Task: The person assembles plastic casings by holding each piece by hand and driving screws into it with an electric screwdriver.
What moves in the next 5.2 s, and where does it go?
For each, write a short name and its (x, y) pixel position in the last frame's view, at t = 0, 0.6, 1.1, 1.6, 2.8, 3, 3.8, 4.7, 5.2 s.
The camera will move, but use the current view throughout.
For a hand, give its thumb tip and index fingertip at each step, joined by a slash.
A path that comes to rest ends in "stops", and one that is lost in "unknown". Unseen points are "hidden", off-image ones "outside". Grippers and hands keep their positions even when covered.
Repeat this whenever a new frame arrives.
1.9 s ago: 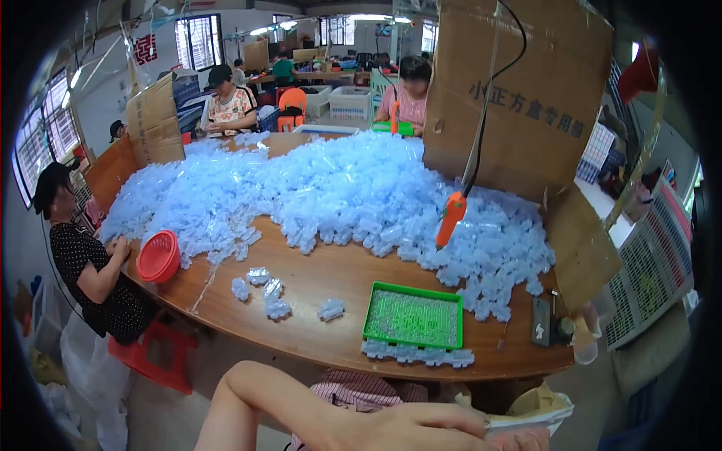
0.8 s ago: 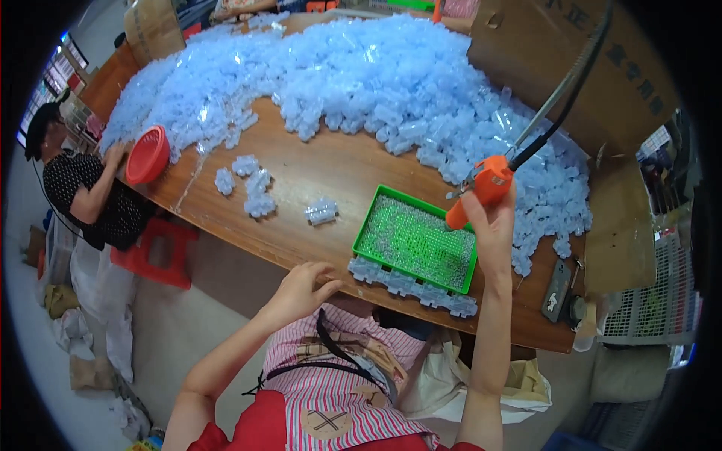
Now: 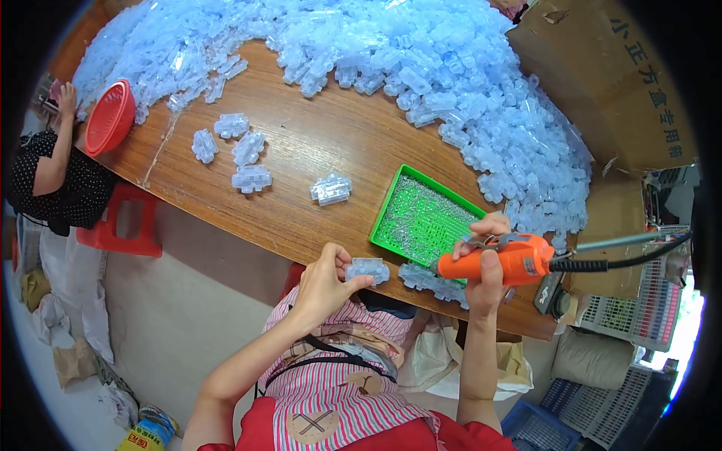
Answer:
orange electric screwdriver: (502, 260) (454, 301) (407, 275) (353, 253) (391, 264) (390, 255) (336, 222) (396, 265) (347, 230)
translucent blue plastic casing: (367, 271) (360, 297) (367, 297) (369, 297) (371, 293) (370, 293) (368, 291) (362, 294) (362, 292)
left hand: (370, 280)/(346, 264) (362, 301)/(358, 296) (368, 305)/(365, 306) (370, 305)/(367, 305) (372, 299)/(363, 293) stops
right hand: (485, 254)/(476, 229) (483, 330)/(443, 286) (457, 350)/(421, 290) (432, 351)/(404, 296) (453, 340)/(416, 287) (453, 338)/(416, 285) (415, 343)/(393, 287) (456, 342)/(418, 288) (424, 347)/(401, 294)

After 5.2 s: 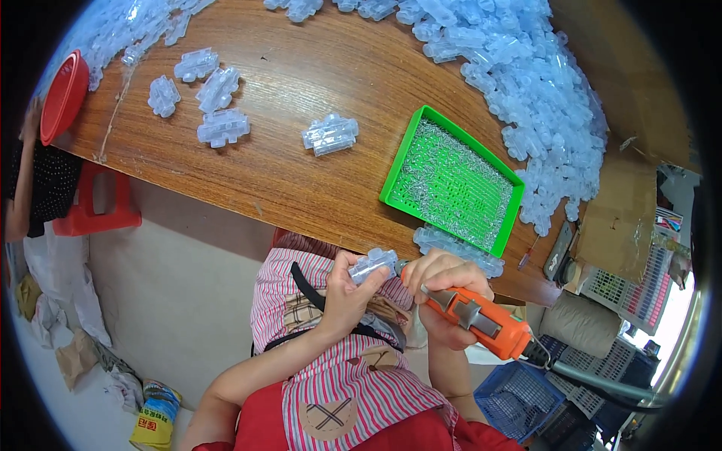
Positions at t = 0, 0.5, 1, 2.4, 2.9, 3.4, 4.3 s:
orange electric screwdriver: (474, 316) (485, 299) (562, 227) (564, 260) (563, 267) (561, 275) (500, 307)
translucent blue plastic casing: (373, 266) (373, 267) (407, 304) (361, 144) stops
translucent blue plastic casing: (432, 239) (432, 239) (432, 239) (432, 239) (432, 239) (409, 257) (370, 269)
left hand: (383, 270)/(368, 267) (381, 267)/(367, 264) (385, 313)/(392, 273) (348, 183)/(338, 114) (427, 267)/(441, 249) (407, 271)/(419, 230) (383, 273)/(377, 264)
right hand: (464, 355)/(431, 280) (481, 333)/(441, 264) (552, 206)/(550, 187) (574, 256)/(547, 223) (574, 267)/(544, 230) (571, 275)/(538, 235) (513, 346)/(456, 267)

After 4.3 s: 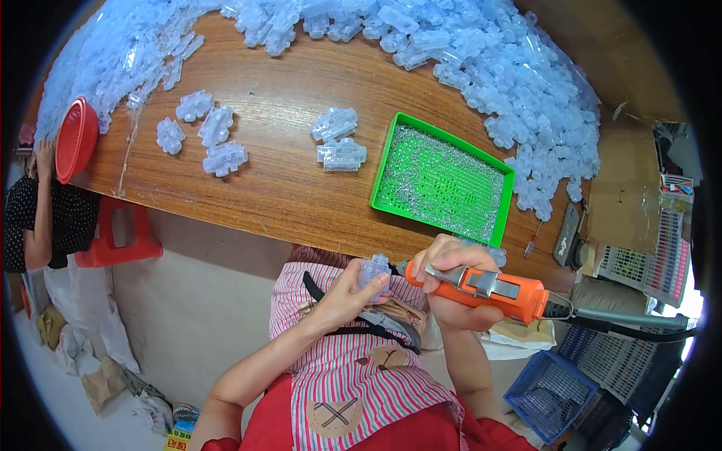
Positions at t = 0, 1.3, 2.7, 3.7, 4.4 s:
orange electric screwdriver: (483, 289) (466, 288) (451, 295) (479, 291) (455, 295)
right hand: (500, 326)/(437, 255) (472, 330)/(420, 258) (450, 345)/(410, 264) (492, 333)/(438, 258) (444, 343)/(413, 266)

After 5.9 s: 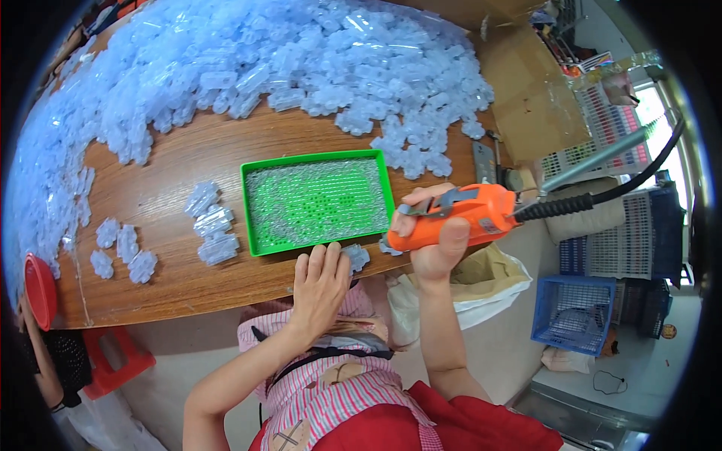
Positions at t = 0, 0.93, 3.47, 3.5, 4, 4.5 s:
orange electric screwdriver: (456, 219) (368, 277) (326, 299) (324, 298) (317, 291) (345, 296)
translucent blue plastic casing: (354, 258) (288, 323) (296, 295) (296, 295) (295, 294) (293, 301)
left hand: (345, 279)/(342, 254) (316, 327)/(295, 309) (305, 304)/(302, 300) (306, 304)/(302, 301) (305, 302)/(302, 300) (303, 304)/(294, 300)
right hand: (454, 226)/(412, 198) (412, 310)/(335, 258) (357, 335)/(292, 289) (354, 337)/(291, 289) (319, 327)/(284, 277) (384, 332)/(307, 280)

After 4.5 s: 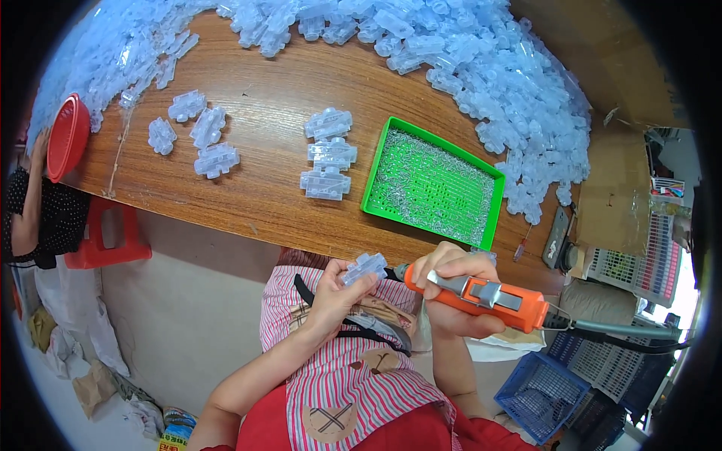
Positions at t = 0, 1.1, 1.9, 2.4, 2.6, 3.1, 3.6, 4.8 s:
orange electric screwdriver: (481, 294) (483, 265) (566, 257) (584, 277) (580, 282) (543, 274) (478, 281) (459, 284)
translucent blue plastic casing: (364, 269) (362, 268) (325, 192) stops
translucent blue plastic casing: (486, 258) (486, 258) (486, 258) (485, 261) (484, 270) (371, 291) (367, 277) (374, 274)
left hand: (371, 276)/(359, 268) (369, 273)/(356, 267) (309, 183)/(285, 152) (469, 275)/(485, 249) (466, 275)/(482, 255) (388, 311)/(366, 284) (371, 278)/(370, 274) (378, 275)/(372, 271)
right hand: (502, 338)/(443, 264) (508, 298)/(440, 239) (566, 250)/(566, 231) (582, 262)/(573, 251) (579, 269)/(577, 255) (562, 285)/(519, 247) (504, 318)/(438, 253) (468, 322)/(414, 256)

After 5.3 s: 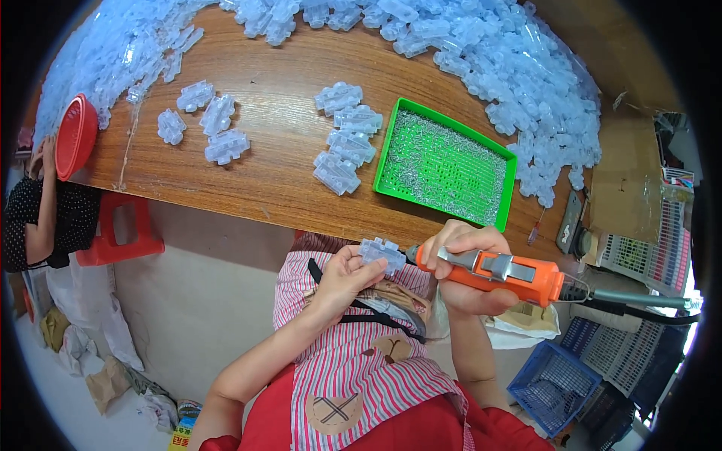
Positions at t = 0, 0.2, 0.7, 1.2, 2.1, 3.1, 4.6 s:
orange electric screwdriver: (494, 269) (482, 266) (464, 268) (464, 259) (482, 262) (464, 266) (547, 78)
translucent blue plastic casing: (382, 255) (384, 253) (381, 248) (380, 250) (372, 249) (370, 245) (532, 221)
left hand: (380, 260)/(373, 251) (384, 261)/(377, 250) (390, 261)/(379, 253) (392, 260)/(381, 250) (380, 258)/(365, 252) (382, 257)/(368, 252) (445, 213)/(438, 184)
right hand: (514, 316)/(451, 240) (503, 311)/(438, 241) (477, 318)/(422, 243) (467, 296)/(415, 233) (499, 309)/(434, 234) (468, 317)/(412, 237) (461, 255)/(485, 215)

